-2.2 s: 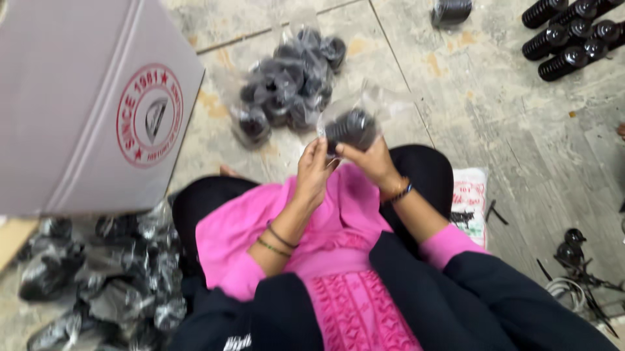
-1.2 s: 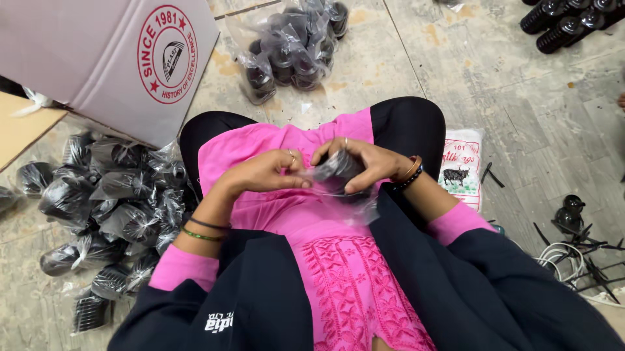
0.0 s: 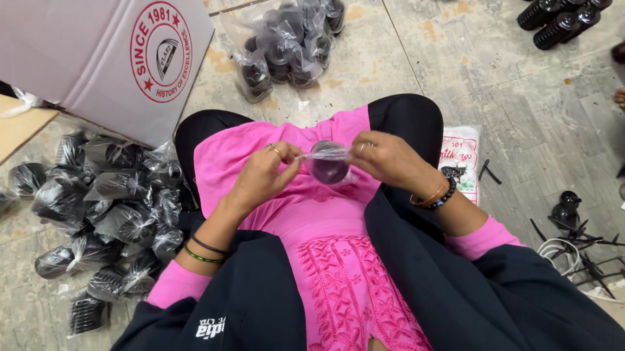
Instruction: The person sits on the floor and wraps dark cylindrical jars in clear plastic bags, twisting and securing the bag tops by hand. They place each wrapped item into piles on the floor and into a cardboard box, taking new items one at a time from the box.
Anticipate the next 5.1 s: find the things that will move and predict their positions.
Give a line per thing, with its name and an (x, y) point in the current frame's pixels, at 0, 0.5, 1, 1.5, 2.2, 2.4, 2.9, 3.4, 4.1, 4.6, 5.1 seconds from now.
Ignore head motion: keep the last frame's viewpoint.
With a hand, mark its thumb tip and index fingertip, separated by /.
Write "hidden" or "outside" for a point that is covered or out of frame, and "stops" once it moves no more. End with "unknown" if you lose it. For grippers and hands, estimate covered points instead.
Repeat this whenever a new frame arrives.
dark ribbed jar in clear bag: (329, 163) (323, 175) (327, 175) (329, 181) (326, 184) (317, 164) (311, 155) (332, 179) (328, 165) (322, 161) (317, 151)
left hand: (300, 162)/(291, 161) (299, 168)/(294, 170) (320, 167)/(314, 171) (317, 160)/(311, 166) (315, 169)/(312, 170) (318, 166)/(310, 168) (312, 160)/(306, 164) (323, 161)/(316, 163) (317, 160)/(308, 164) (315, 159)/(308, 163) (300, 153)/(293, 159)
right hand: (352, 163)/(353, 154) (352, 161)/(355, 156) (334, 161)/(335, 153) (324, 168)/(320, 160) (323, 165)/(326, 164) (328, 166)/(327, 161) (333, 146)/(336, 146) (327, 158)/(328, 153) (325, 170)/(327, 167) (325, 163)/(327, 158) (322, 151)/(329, 149)

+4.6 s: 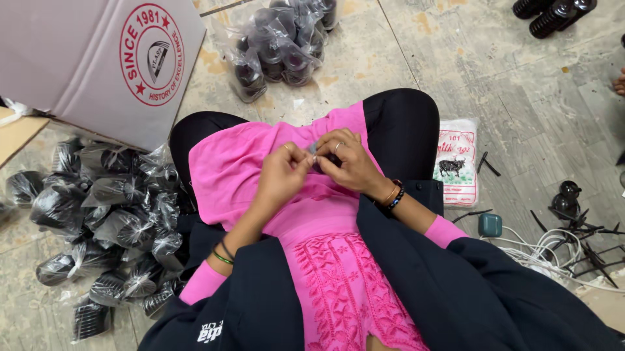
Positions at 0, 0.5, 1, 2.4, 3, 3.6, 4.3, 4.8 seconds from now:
dark ribbed jar in clear bag: (318, 159) (313, 149) (126, 200) (160, 207) stops
dark ribbed jar in clear bag: (296, 69) (296, 69) (296, 69) (318, 156) (307, 154) (295, 159) (310, 157) (308, 156)
left hand: (312, 158)/(305, 162) (297, 152)/(289, 158) (115, 194)/(108, 203) (288, 135)/(289, 136) (307, 145)/(306, 145) (298, 168)/(290, 166) (295, 146)/(282, 154) (290, 153)/(291, 168)
right hand: (322, 161)/(324, 156) (318, 149)/(325, 147) (300, 109)/(309, 101) (323, 136)/(305, 135) (328, 174)/(332, 167) (298, 182)/(293, 161) (341, 146)/(347, 139) (338, 140)/(340, 136)

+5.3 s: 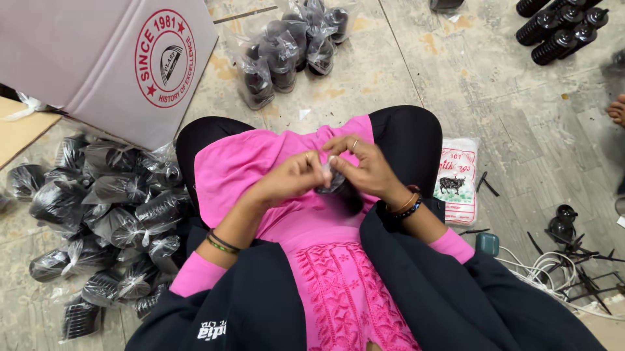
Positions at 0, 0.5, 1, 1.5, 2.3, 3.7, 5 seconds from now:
dark ribbed jar in clear bag: (339, 188) (327, 187) (321, 192) (326, 169) (317, 169) (309, 167) (314, 171)
left hand: (327, 172)/(321, 174) (317, 170)/(310, 172) (317, 167)/(307, 170) (311, 159)/(302, 162) (318, 157)/(321, 155) (296, 152)/(299, 163) (310, 171)/(309, 166)
right hand: (332, 161)/(333, 155) (323, 170)/(323, 164) (324, 174)/(326, 172) (326, 166)/(324, 152) (329, 161)/(330, 157) (323, 171)/(324, 166) (317, 173)/(321, 167)

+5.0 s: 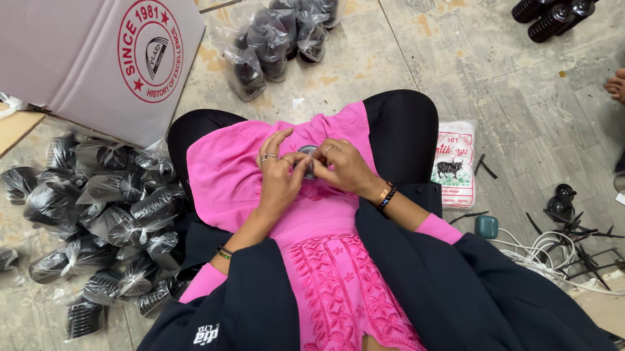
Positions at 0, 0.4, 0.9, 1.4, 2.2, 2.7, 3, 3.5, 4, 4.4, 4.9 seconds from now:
dark ribbed jar in clear bag: (309, 162) (309, 168) (311, 172) (302, 152) (242, 162) (205, 170) (182, 175) (142, 183) stops
dark ribbed jar in clear bag: (248, 77) (248, 77) (248, 77) (248, 77) (248, 77) (257, 84) (261, 86) (285, 126) (298, 163) (296, 189) (299, 177)
left hand: (306, 162)/(304, 157) (306, 161)/(304, 159) (303, 152)/(309, 151) (302, 154)/(303, 151) (231, 169)/(228, 166) (162, 188)/(157, 185) (224, 144)/(221, 139) (262, 122)/(272, 119) (287, 130)/(282, 143) (305, 163)/(296, 164) (298, 187)/(292, 177)
right hand: (312, 163)/(317, 157) (314, 166)/(315, 160) (314, 154)/(314, 149) (310, 155)/(315, 154) (274, 158)/(280, 158) (242, 99)/(266, 78) (243, 95)/(262, 83) (301, 146)/(296, 105) (307, 176)/(299, 145) (317, 184)/(330, 174) (338, 180)/(335, 172)

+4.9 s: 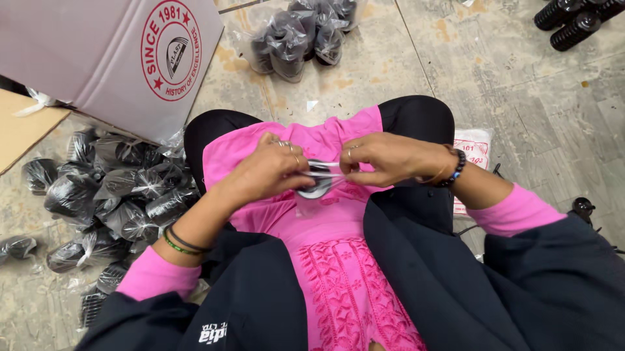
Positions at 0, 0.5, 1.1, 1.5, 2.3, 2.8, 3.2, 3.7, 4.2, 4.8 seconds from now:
dark ribbed jar in clear bag: (313, 180) (321, 163) (322, 170) (328, 176) (325, 179) (330, 173) (327, 183) (325, 180) (335, 187) (316, 164)
left hand: (311, 189)/(305, 179) (306, 162)/(295, 159) (307, 155)/(304, 163) (327, 151)/(321, 160) (320, 156)/(314, 160) (329, 172)/(316, 173) (320, 165)/(316, 168) (317, 167)/(308, 167) (323, 168)/(316, 170) (315, 153)/(312, 157)
right hand: (352, 184)/(349, 176) (357, 155)/(362, 146) (355, 137)/(358, 133) (334, 165)/(335, 159) (329, 165)/(332, 160) (332, 156)/(331, 155) (322, 169)/(321, 163) (329, 175)/(329, 173) (332, 164)/(331, 165) (329, 157)/(330, 154)

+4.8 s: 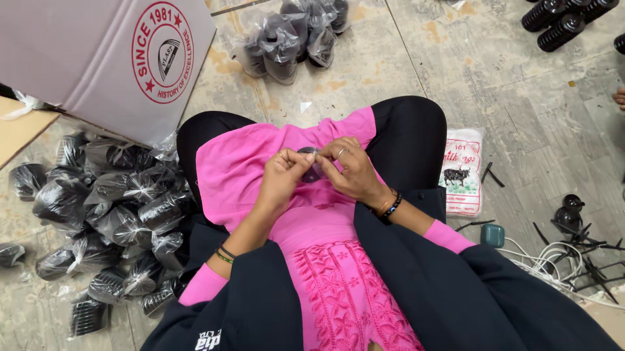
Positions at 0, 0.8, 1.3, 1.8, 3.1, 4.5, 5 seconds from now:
dark ribbed jar in clear bag: (310, 165) (321, 177) (313, 162) (313, 175) (314, 164) hidden (163, 191)
dark ribbed jar in clear bag: (254, 58) (254, 58) (254, 58) (254, 58) (254, 58) (254, 68) (292, 129)
left hand: (309, 154)/(306, 158) (322, 169)/(317, 168) (310, 167)/(302, 172) (309, 165)/(303, 167) (308, 161)/(302, 166) (186, 166)/(180, 166) (273, 101)/(269, 101)
right hand: (323, 158)/(324, 155) (327, 161)/(327, 158) (317, 167)/(317, 162) (314, 174)/(314, 168) (317, 158)/(322, 162) (240, 69)/(237, 59) (292, 132)/(291, 123)

